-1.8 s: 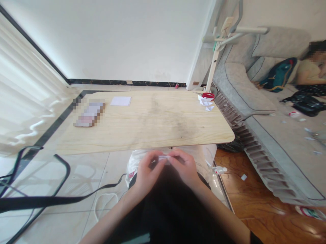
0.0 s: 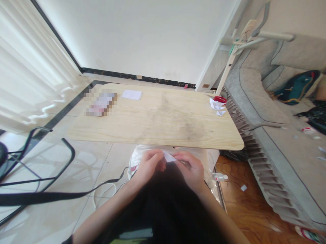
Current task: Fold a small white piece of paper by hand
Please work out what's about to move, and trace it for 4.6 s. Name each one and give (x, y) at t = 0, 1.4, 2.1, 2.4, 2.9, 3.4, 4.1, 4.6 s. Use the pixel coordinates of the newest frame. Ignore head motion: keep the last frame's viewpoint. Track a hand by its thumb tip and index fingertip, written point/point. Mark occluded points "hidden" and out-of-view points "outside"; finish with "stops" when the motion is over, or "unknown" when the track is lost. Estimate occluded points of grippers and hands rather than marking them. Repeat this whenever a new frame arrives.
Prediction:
small folded white paper: (169, 157) (166, 159) (175, 152) (174, 153) (173, 153) (173, 154) (172, 156) (170, 159)
left hand: (164, 154)/(165, 167) (161, 153)/(160, 168) (173, 155)/(175, 155) (171, 153)/(174, 158) (173, 155)/(173, 159) (171, 153)/(172, 163) (171, 152)/(172, 156) (172, 153)/(170, 161)
right hand: (176, 161)/(174, 160) (173, 162)/(167, 159) (180, 154)/(177, 150) (179, 154)/(177, 150) (177, 154)/(175, 154) (177, 154)/(175, 156) (174, 155)/(171, 156) (172, 159)/(171, 164)

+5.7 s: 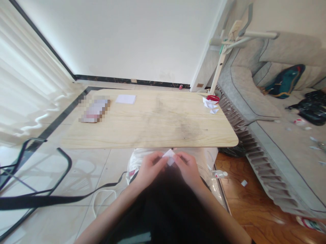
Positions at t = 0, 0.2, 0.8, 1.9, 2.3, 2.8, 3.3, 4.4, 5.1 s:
small folded white paper: (170, 157) (170, 157) (168, 161) (171, 162) (171, 159) (168, 159) (167, 164) (169, 162) (170, 164)
left hand: (169, 157)/(168, 163) (168, 157)/(167, 166) (169, 156)/(167, 164) (168, 159)/(164, 169) (170, 162)/(166, 173) (164, 157)/(162, 173) (167, 158)/(168, 167) (168, 160)/(165, 174) (165, 161)/(162, 174)
right hand: (173, 155)/(173, 163) (174, 155)/(173, 164) (171, 158)/(172, 168) (172, 159)/(173, 173) (174, 156)/(172, 169) (169, 163)/(170, 170) (170, 163)/(173, 176) (171, 161)/(174, 173) (172, 160)/(175, 172)

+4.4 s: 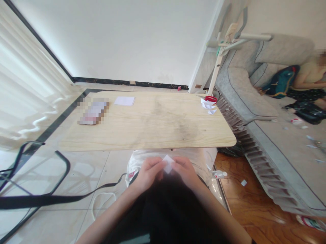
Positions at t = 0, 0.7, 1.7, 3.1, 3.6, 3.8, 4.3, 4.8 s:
small folded white paper: (168, 163) (169, 165) (168, 163) (162, 164) (171, 156) (166, 158) (165, 154) (164, 162)
left hand: (167, 161)/(164, 175) (164, 162)/(161, 175) (163, 161)/(161, 176) (162, 158)/(159, 166) (163, 160)/(165, 162) (165, 158)/(167, 159) (163, 158)/(164, 157) (164, 158)/(163, 160)
right hand: (170, 162)/(173, 174) (171, 160)/(174, 173) (172, 159)/(174, 173) (164, 164)/(165, 165) (172, 159)/(172, 159) (169, 163)/(166, 162) (169, 166)/(161, 159) (171, 164)/(165, 160)

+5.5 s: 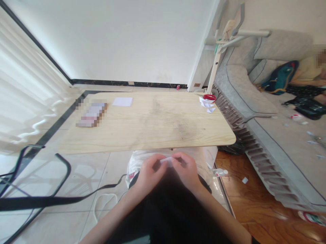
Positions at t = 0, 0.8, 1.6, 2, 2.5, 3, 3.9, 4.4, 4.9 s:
left hand: (166, 162)/(167, 162) (167, 162)/(169, 164) (167, 163)/(172, 161) (164, 159)/(166, 154) (161, 159)/(165, 164) (159, 159)/(161, 167) (160, 161)/(162, 170) (159, 162)/(159, 170) (159, 161)/(159, 170)
right hand: (173, 159)/(170, 160) (173, 160)/(170, 163) (173, 160)/(171, 164) (174, 155)/(171, 158) (171, 156)/(170, 157) (168, 160)/(167, 157) (165, 162)/(166, 166) (164, 163)/(166, 168) (166, 161)/(167, 167)

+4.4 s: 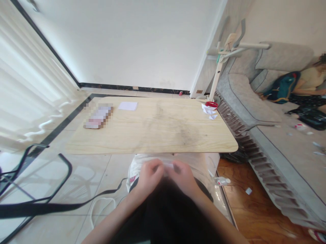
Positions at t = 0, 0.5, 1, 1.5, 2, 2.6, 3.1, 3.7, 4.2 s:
left hand: (161, 166)/(161, 175) (161, 165)/(161, 174) (167, 168)/(169, 162) (170, 175)/(173, 162) (169, 167)/(171, 163) (166, 162)/(165, 163) (168, 162)/(166, 170) (168, 163)/(165, 175) (169, 165)/(165, 175)

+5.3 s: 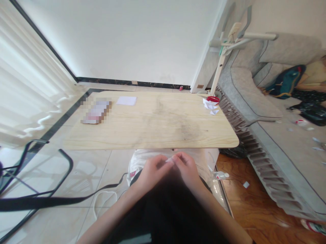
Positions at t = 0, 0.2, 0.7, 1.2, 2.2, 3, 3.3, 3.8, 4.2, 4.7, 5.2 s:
left hand: (172, 162)/(170, 167) (172, 161)/(170, 172) (168, 160)/(166, 172) (168, 159)/(165, 172) (165, 160)/(161, 173) (169, 160)/(166, 173) (168, 161)/(165, 174) (167, 159)/(164, 173) (170, 164)/(165, 177) (167, 160)/(163, 175) (168, 163)/(164, 176)
right hand: (173, 156)/(174, 163) (173, 155)/(174, 163) (171, 157)/(171, 166) (169, 159)/(169, 166) (171, 162)/(174, 172) (171, 162)/(173, 173) (171, 163)/(173, 174) (173, 162)/(176, 175) (171, 163)/(177, 176) (169, 164)/(172, 172) (172, 164)/(174, 174)

